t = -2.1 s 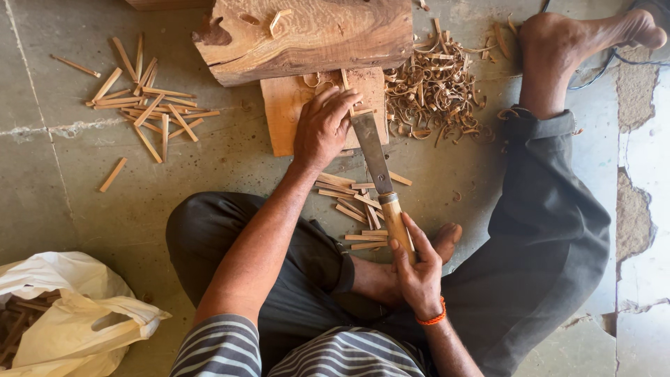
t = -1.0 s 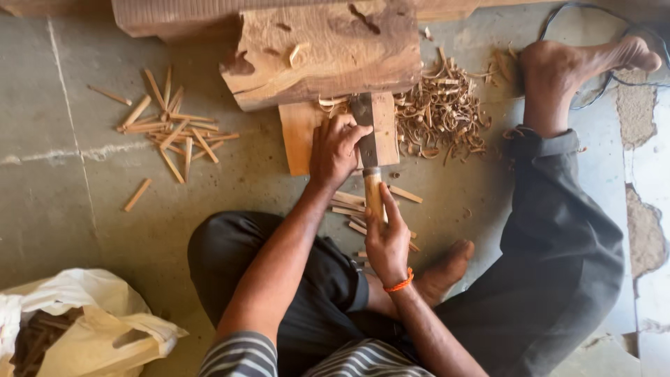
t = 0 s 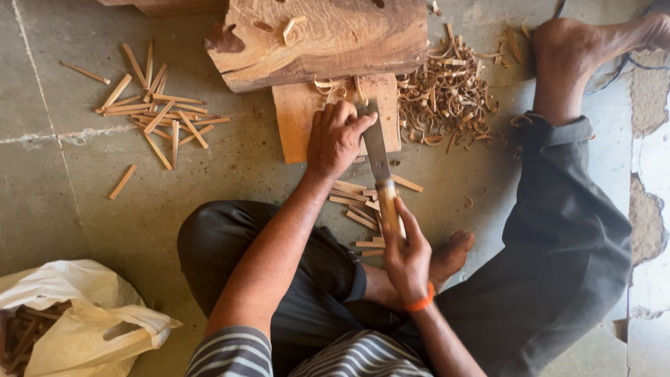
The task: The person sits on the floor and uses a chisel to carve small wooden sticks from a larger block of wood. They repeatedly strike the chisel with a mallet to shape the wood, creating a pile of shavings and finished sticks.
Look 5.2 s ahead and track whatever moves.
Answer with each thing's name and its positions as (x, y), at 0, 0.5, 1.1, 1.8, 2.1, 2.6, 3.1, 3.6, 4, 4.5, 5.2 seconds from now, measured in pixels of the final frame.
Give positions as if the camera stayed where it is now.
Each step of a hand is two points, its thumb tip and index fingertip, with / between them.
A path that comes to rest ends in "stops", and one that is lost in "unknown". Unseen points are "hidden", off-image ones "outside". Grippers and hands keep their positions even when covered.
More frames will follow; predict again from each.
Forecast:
chisel with wooden handle: (383, 180) (423, 172) (404, 196) (392, 197) (378, 152) (378, 161) (406, 192) (384, 176) (400, 162) (424, 204) (399, 186)
small wooden stick: (359, 90) (353, 89) (354, 93) (355, 93) (355, 92) (355, 90) (355, 88) (353, 89) (356, 98) (375, 111) (361, 93)
left hand: (357, 121)/(370, 117) (367, 127)/(368, 105) (365, 127)/(361, 115) (360, 117)/(365, 118) (356, 122)/(364, 121) (363, 122)/(365, 105) (366, 124)/(361, 111) (359, 124)/(365, 119) (360, 117)/(358, 103) (368, 88)/(362, 79) (368, 128)/(364, 108)
right hand: (386, 224)/(398, 197) (414, 226)/(430, 197) (411, 247)/(422, 219) (400, 242)/(410, 215) (383, 196)/(390, 174) (386, 200)/(390, 177) (412, 243)/(422, 216) (393, 223)/(401, 196) (401, 213)/(409, 186) (429, 254)/(438, 227) (406, 235)/(416, 208)

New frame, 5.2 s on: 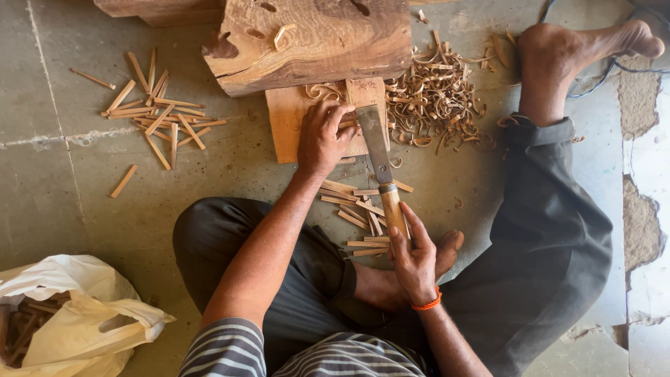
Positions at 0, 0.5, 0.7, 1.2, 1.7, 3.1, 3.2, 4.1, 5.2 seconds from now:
chisel with wooden handle: (385, 184) (371, 176) (369, 161) (378, 158) (385, 179) (398, 197) (399, 200) (398, 225) (450, 210)
small wooden stick: (348, 95) (349, 88) (350, 85) (350, 90) (351, 94) (323, 91) (321, 91) hidden (189, 130)
left hand: (355, 129)/(350, 110) (351, 130)/(357, 118) (349, 130)/(358, 115) (357, 126)/(353, 115) (355, 128)/(353, 110) (342, 105)/(338, 96) (306, 95)/(308, 87) (414, 91)/(410, 76) (362, 190)/(360, 181)
right hand: (392, 233)/(402, 207) (376, 214)/(386, 188) (376, 203)/(386, 182) (391, 201)/(391, 178) (394, 224)/(402, 200) (409, 239)/(411, 214) (410, 240)/(410, 217) (400, 264)/(405, 236) (439, 244)/(431, 237)

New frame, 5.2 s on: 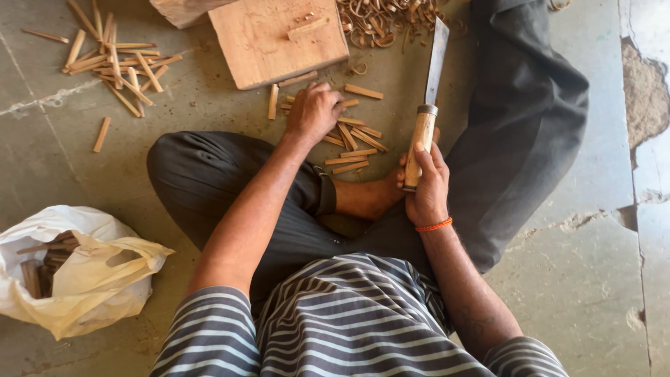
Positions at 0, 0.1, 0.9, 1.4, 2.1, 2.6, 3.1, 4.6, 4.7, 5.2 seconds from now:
chisel with wooden handle: (428, 106) (428, 106) (429, 104) (433, 107) (374, 80) (366, 89) (368, 83) (328, 84) (326, 77) (318, 61)
small wooden stick: hidden hidden hidden (298, 23) outside (299, 0) outside outside outside outside
left hand: (342, 111)/(339, 102) (337, 107)/(335, 99) (330, 113)/(330, 103) (300, 56)/(298, 46) (311, 36)/(305, 12) (313, 40)/(306, 26) (315, 34)/(305, 9) (307, 30)/(314, 21) (309, 32)/(314, 21) (310, 29)/(314, 15)
right hand: (419, 145)/(413, 142) (421, 143)/(414, 140) (422, 140)/(416, 138) (425, 143)/(418, 141) (374, 128)/(387, 105) (366, 129)/(379, 106) (367, 134)/(384, 101) (331, 135)/(345, 105) (328, 120)/(342, 91) (323, 93)/(334, 63)

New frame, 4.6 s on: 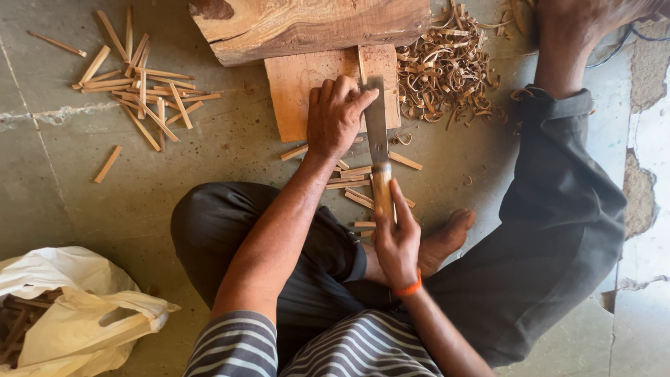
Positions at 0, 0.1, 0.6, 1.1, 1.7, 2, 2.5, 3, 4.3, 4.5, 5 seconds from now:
chisel with wooden handle: (380, 163) (379, 156) (378, 143) (424, 168) (404, 177) (399, 183) (382, 128) (378, 134) (378, 140) (384, 159) (433, 155)
left hand: (360, 101)/(371, 97) (361, 103)/(371, 97) (364, 102)/(374, 94) (370, 109)/(364, 84) (367, 106)/(362, 94) (364, 104)/(364, 91) (360, 99)/(370, 98) stops
right hand: (378, 214)/(392, 185) (376, 199)/(390, 170) (379, 176)/(392, 147) (422, 214)/(435, 186) (408, 228)/(419, 198) (408, 229)/(416, 200) (389, 187)/(397, 160) (386, 177)/(394, 150) (383, 181)/(393, 154) (390, 193)/(398, 163) (431, 207)/(443, 180)

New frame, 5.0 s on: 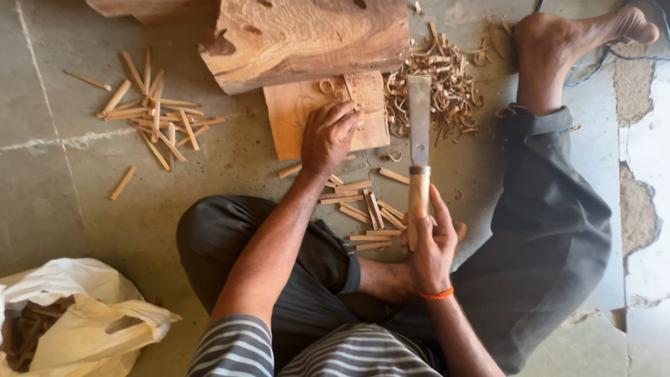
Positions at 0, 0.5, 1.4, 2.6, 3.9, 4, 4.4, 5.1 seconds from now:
chisel with wooden handle: (420, 167) (403, 187) (372, 156) (394, 152) (398, 204) (398, 206) (445, 195) (499, 193)
small wooden stick: (349, 91) (344, 93) hidden (350, 95) hidden hidden (184, 100) (184, 100)
left hand: (355, 125)/(358, 114) (358, 126)/(363, 105) (351, 122)/(360, 112) (354, 117)/(342, 92) (322, 108)/(311, 112) (351, 92)/(344, 86) (347, 108)/(343, 112) (345, 239)/(348, 219)
right hand: (420, 216)/(431, 190) (406, 232)/(417, 205) (376, 198)/(385, 172) (398, 195)/(398, 172) (403, 242)/(403, 217) (401, 243)/(401, 218) (449, 233)/(442, 212) (488, 227)/(490, 205)

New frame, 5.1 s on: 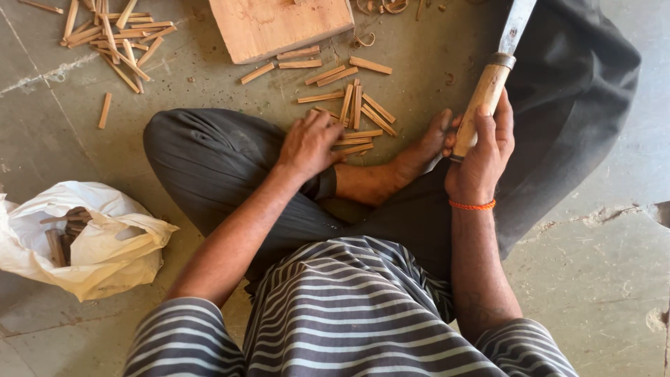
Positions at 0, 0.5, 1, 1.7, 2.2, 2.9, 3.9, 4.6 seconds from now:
chisel with wooden handle: (502, 60) (485, 59) (480, 59) (475, 63) (399, 66) (372, 76) (342, 55) (392, 62)
left hand: (338, 154)/(337, 130) (362, 79)/(354, 71) (362, 78)/(353, 75) outside (329, 13)/(310, 10) (324, 14)/outside (323, 17)/(324, 6) (320, 22)/(315, 9)
right hand: (485, 108)/(494, 83) (469, 106)/(480, 80) (467, 104)/(478, 80) (463, 112)/(477, 86) (402, 109)/(418, 83) (379, 120)/(390, 93) (353, 99)/(365, 73) (395, 108)/(407, 79)

